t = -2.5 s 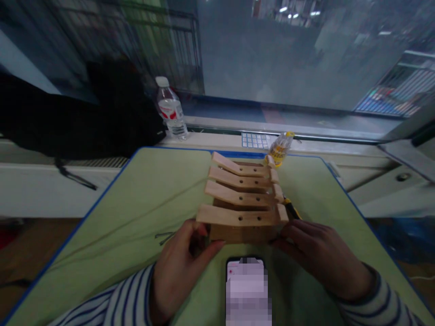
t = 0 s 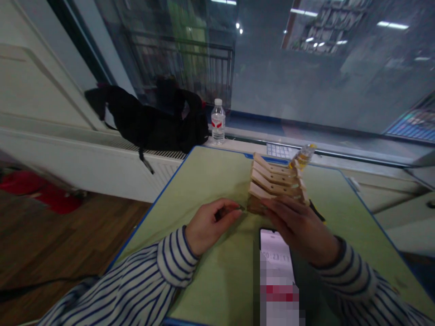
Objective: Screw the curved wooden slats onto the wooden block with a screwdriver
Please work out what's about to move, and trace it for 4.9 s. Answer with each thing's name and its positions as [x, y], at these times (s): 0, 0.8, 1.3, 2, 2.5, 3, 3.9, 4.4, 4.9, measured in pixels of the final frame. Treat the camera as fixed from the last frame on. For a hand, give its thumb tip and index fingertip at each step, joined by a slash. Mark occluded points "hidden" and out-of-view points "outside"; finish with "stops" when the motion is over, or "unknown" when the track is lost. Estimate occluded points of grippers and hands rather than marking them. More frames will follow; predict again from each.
small metal screw: [242, 209] [300, 177] [296, 182] [291, 185] [291, 186] [290, 189] hidden hidden hidden
left hand: [241, 213]/[239, 210] [247, 190]/[241, 174] [246, 203]/[240, 180] [247, 203]/[245, 184] [244, 205]/[242, 189] [244, 206]/[243, 188] [247, 202]/[246, 185] stops
right hand: [270, 215]/[258, 202] [309, 181]/[307, 176] [304, 187]/[298, 184] [302, 190]/[294, 188] [300, 191]/[290, 188] [298, 194]/[289, 191] [294, 202]/[293, 208] [292, 206]/[293, 210] [290, 210]/[292, 212]

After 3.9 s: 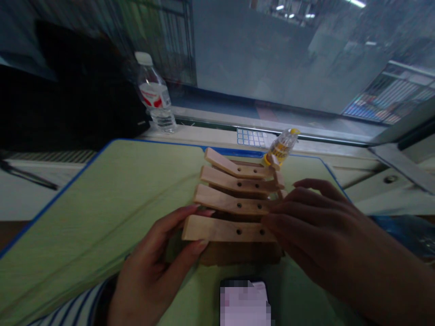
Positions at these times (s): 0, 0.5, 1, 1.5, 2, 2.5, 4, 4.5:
left hand: [199, 239]/[196, 210] [201, 239]/[198, 209] [200, 239]/[198, 209] [201, 238]/[198, 208] [201, 238]/[198, 208] [200, 238]/[197, 207] [203, 240]/[194, 206] [208, 227]/[198, 203]
right hand: [274, 234]/[273, 244] [272, 237]/[273, 245] [269, 242]/[272, 248] [270, 243]/[273, 250] [268, 241]/[271, 252] [269, 239]/[271, 251] [307, 216]/[295, 213] [301, 224]/[303, 209]

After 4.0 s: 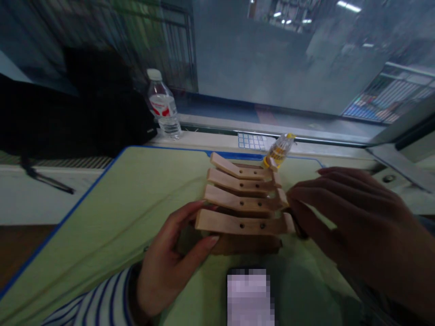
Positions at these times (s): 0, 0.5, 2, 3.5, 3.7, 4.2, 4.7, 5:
yellow and black screwdriver: hidden [290, 212] [348, 177] [287, 207] [288, 206] [287, 206] [289, 205] [290, 203]
left hand: [210, 235]/[201, 204] [213, 224]/[204, 202] [215, 227]/[205, 201] [209, 231]/[204, 205] stops
right hand: [298, 209]/[290, 207] [299, 221]/[301, 207] [338, 194]/[371, 132] [288, 216]/[284, 194] [287, 215]/[283, 193] [288, 216]/[286, 194] [286, 214]/[289, 187] [286, 215]/[284, 185]

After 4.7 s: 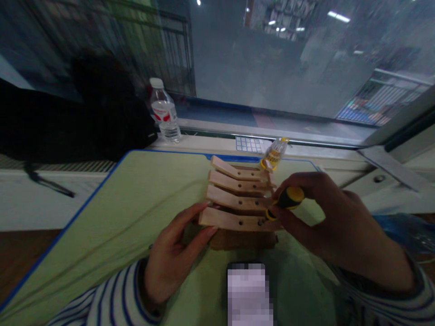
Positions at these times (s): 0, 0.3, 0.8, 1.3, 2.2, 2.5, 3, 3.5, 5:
right hand: [280, 210]/[282, 186] [280, 211]/[277, 184] [287, 211]/[278, 189] [285, 209]/[280, 188] [289, 218]/[271, 194] [291, 218]/[274, 196] [289, 217]/[277, 199] [290, 216]/[275, 196] [287, 214]/[274, 193]

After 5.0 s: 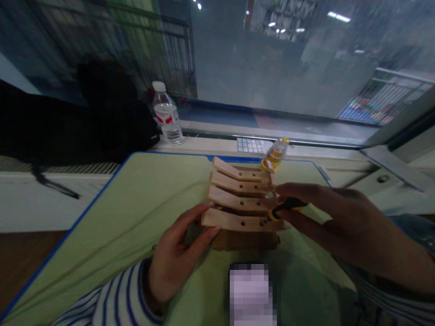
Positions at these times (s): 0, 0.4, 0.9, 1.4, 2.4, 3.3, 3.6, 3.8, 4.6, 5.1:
right hand: [289, 214]/[275, 193] [295, 218]/[276, 194] [295, 218]/[277, 198] [295, 215]/[280, 194] [292, 218]/[275, 197] [290, 215]/[277, 201] [289, 215]/[278, 196] [288, 212]/[278, 193] [280, 207]/[281, 195] [283, 209]/[270, 184]

